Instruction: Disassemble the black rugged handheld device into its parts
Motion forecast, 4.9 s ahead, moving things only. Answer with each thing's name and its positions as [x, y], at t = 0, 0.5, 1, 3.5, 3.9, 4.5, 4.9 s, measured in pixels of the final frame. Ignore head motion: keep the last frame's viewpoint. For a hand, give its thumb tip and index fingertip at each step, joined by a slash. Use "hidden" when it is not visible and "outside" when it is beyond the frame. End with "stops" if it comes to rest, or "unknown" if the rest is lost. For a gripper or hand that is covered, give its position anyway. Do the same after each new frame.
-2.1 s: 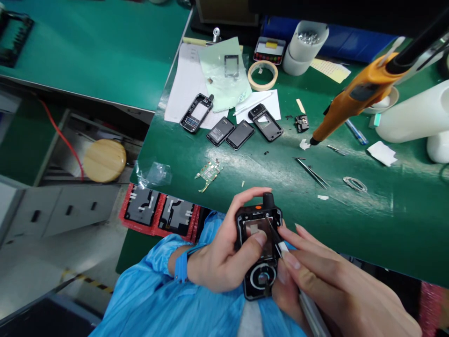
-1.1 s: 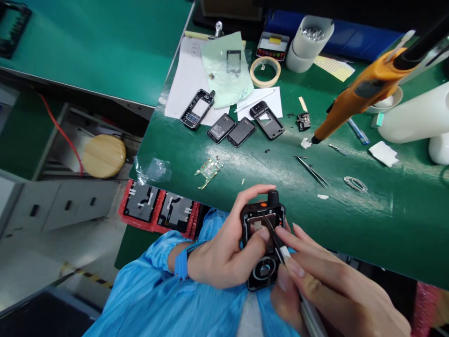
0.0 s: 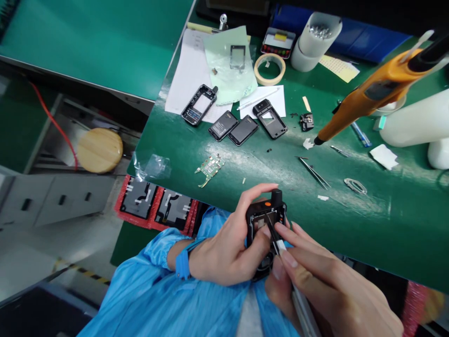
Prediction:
black rugged handheld device: [266, 236] [265, 237] [265, 237] [267, 239] [267, 239] [258, 231] [263, 223]
white-handled craft knife: [294, 284] [294, 285] [293, 283] [290, 289] [314, 276] [344, 261] [295, 198]
left hand: [275, 228]/[277, 186] [275, 230]/[276, 186] [277, 231]/[277, 187] [278, 230]/[276, 189] [275, 229]/[277, 190] [264, 211]/[263, 180] [270, 201]/[265, 175]
right hand: [283, 277]/[262, 260] [281, 263]/[269, 261] [280, 265]/[270, 261] [274, 263]/[265, 272] unknown

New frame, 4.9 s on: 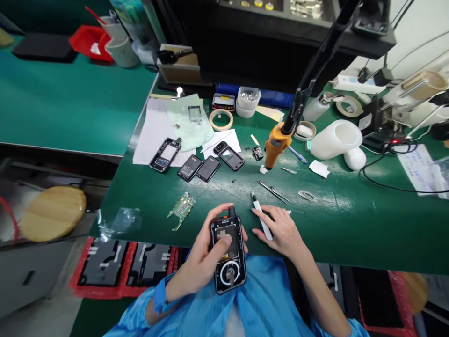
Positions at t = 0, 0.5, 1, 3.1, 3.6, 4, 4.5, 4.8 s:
black rugged handheld device: [228, 253] [233, 240] [240, 233] [238, 206] [246, 232] [239, 250] [238, 262] [240, 263]
white-handled craft knife: [262, 217] [262, 201] [268, 202] stops
flat black pry tool: hidden hidden hidden hidden [303, 203] [324, 235] [282, 282] [280, 282]
left hand: [229, 230]/[227, 205] [235, 218]/[236, 198] [244, 214]/[244, 196] [241, 198]/[240, 177] [250, 217]/[248, 193] [246, 229]/[248, 199] [248, 241]/[252, 205] [247, 243]/[251, 208]
right hand: [253, 225]/[249, 209] [262, 210]/[255, 200] [266, 204]/[260, 194] [272, 110]/[278, 99] [306, 201]/[298, 173] [311, 234]/[306, 227] [278, 284]/[282, 295] [280, 284]/[277, 291]

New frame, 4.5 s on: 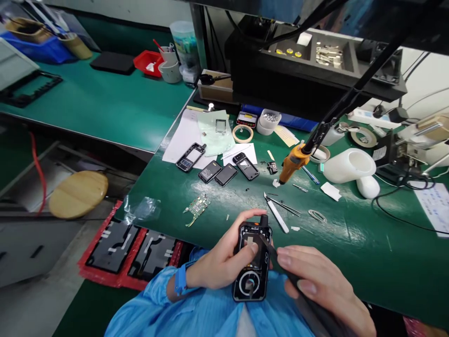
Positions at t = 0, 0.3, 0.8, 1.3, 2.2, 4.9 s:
black rugged handheld device: [252, 261] [253, 263] [253, 262] [251, 267] [250, 277] [249, 286]
flat black pry tool: [295, 280] [293, 280] [291, 277] [298, 273] [283, 290] [286, 298]
left hand: [264, 241]/[266, 213] [262, 244]/[266, 215] [261, 246]/[268, 217] [257, 251]/[266, 222] [254, 255]/[259, 230] [255, 265]/[262, 238]
right hand: [289, 285]/[296, 286] [291, 284]/[292, 283] [295, 276]/[287, 281] [279, 266]/[281, 271] [282, 282]/[272, 271] [285, 291]/[271, 271]

